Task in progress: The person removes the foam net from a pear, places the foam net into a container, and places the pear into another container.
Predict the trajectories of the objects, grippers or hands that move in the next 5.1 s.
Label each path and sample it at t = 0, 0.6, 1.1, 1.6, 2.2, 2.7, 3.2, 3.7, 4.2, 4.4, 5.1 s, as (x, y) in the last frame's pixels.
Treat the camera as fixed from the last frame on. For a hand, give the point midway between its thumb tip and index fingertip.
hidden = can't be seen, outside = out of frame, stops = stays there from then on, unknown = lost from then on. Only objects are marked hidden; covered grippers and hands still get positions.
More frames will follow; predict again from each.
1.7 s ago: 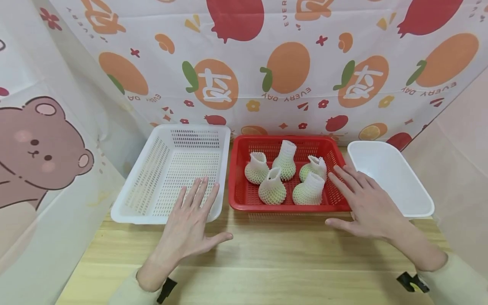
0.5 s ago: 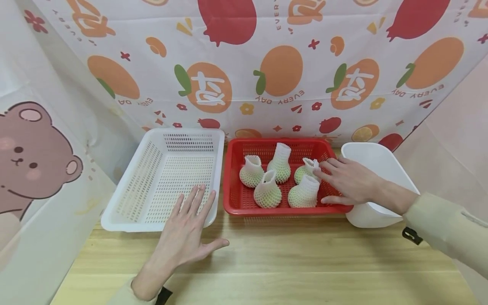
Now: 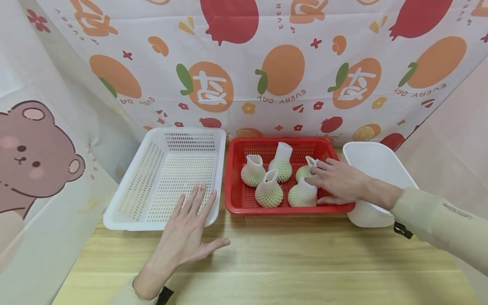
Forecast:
green pear: (302, 197) (298, 197) (297, 197) (295, 198) (300, 193) (302, 192) (300, 195) (294, 215) (289, 235) (286, 242) (279, 258)
white foam net: (303, 193) (298, 195) (295, 195) (293, 197) (297, 193) (300, 191) (299, 194) (295, 213) (290, 233) (287, 241) (279, 256)
right hand: (300, 195) (292, 197) (285, 196) (282, 198) (288, 192) (290, 192) (289, 197) (285, 217) (280, 238) (277, 245) (267, 259)

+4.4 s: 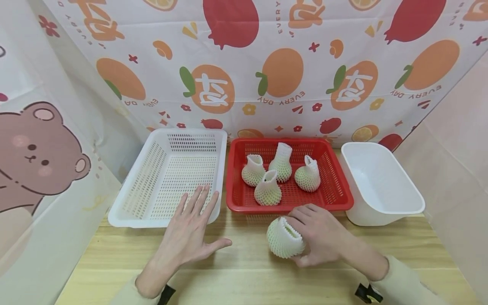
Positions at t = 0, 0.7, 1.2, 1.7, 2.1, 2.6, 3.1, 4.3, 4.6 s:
green pear: (285, 239) (279, 255) (279, 255) (278, 250) (276, 244) (273, 236) (269, 231) (263, 234) (262, 235)
white foam net: (286, 237) (279, 253) (279, 253) (279, 249) (277, 243) (275, 236) (271, 231) (268, 234) (269, 235)
right hand: (277, 242) (267, 256) (268, 256) (267, 253) (265, 247) (263, 239) (258, 234) (254, 237) (253, 239)

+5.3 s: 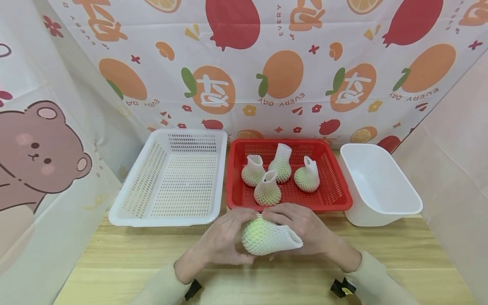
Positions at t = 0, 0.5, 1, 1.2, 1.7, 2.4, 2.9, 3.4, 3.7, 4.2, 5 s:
green pear: (260, 236) (256, 232) (260, 229) (261, 229) (265, 230) (268, 229) (270, 230) (267, 233) (264, 232) (261, 232) (254, 229)
left hand: (242, 237) (239, 235) (242, 231) (243, 231) (248, 230) (243, 230) (238, 228) (241, 232) (242, 231) (243, 233) (234, 229)
right hand: (255, 239) (262, 233) (255, 230) (252, 229) (249, 230) (252, 230) (254, 232) (250, 234) (247, 235) (248, 234) (260, 229)

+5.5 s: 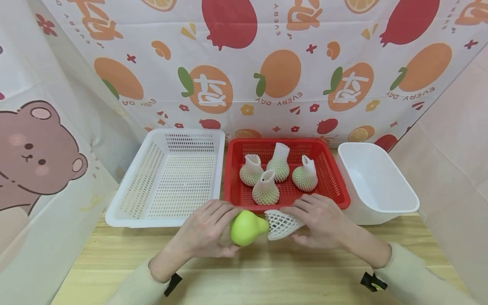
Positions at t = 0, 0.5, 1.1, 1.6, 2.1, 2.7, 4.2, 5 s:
green pear: (248, 228) (247, 228) (245, 228) (243, 228) (243, 228) (242, 229) (219, 206) (197, 193)
white foam net: (283, 225) (305, 208) (338, 180) (361, 165) (369, 160) (361, 165) hidden (372, 191)
left hand: (227, 229) (226, 228) (224, 229) (223, 229) (223, 230) (221, 231) (194, 207) (172, 197)
right hand: (274, 224) (298, 208) (333, 182) (355, 168) (361, 163) (352, 169) (329, 182) (307, 195)

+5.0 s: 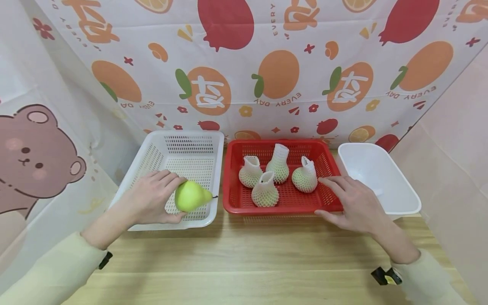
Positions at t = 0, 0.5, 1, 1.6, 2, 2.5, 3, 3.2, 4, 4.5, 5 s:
green pear: (191, 197) (181, 194) (182, 198) (182, 203) (180, 191) stops
left hand: (170, 199) (160, 196) (161, 201) (160, 204) (163, 201) (180, 200) (194, 206) (196, 209) (199, 215) stops
right hand: (306, 197) (299, 202) (298, 205) (298, 204) (298, 201) (292, 195) (277, 187) (274, 186) (265, 188) (258, 192) (252, 197)

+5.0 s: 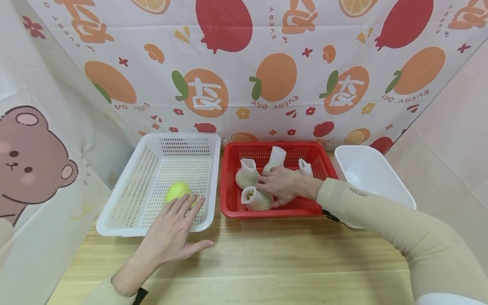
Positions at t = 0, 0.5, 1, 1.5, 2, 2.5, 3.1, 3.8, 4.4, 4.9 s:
pear wrapped in foam net: (257, 198) (254, 201) (253, 201) (253, 202) (257, 198) (262, 188) (266, 185) (276, 202) (279, 222) (276, 250)
right hand: (249, 199) (243, 202) (244, 201) (244, 202) (248, 197) (252, 187) (257, 186) (263, 202) (267, 223) (262, 250)

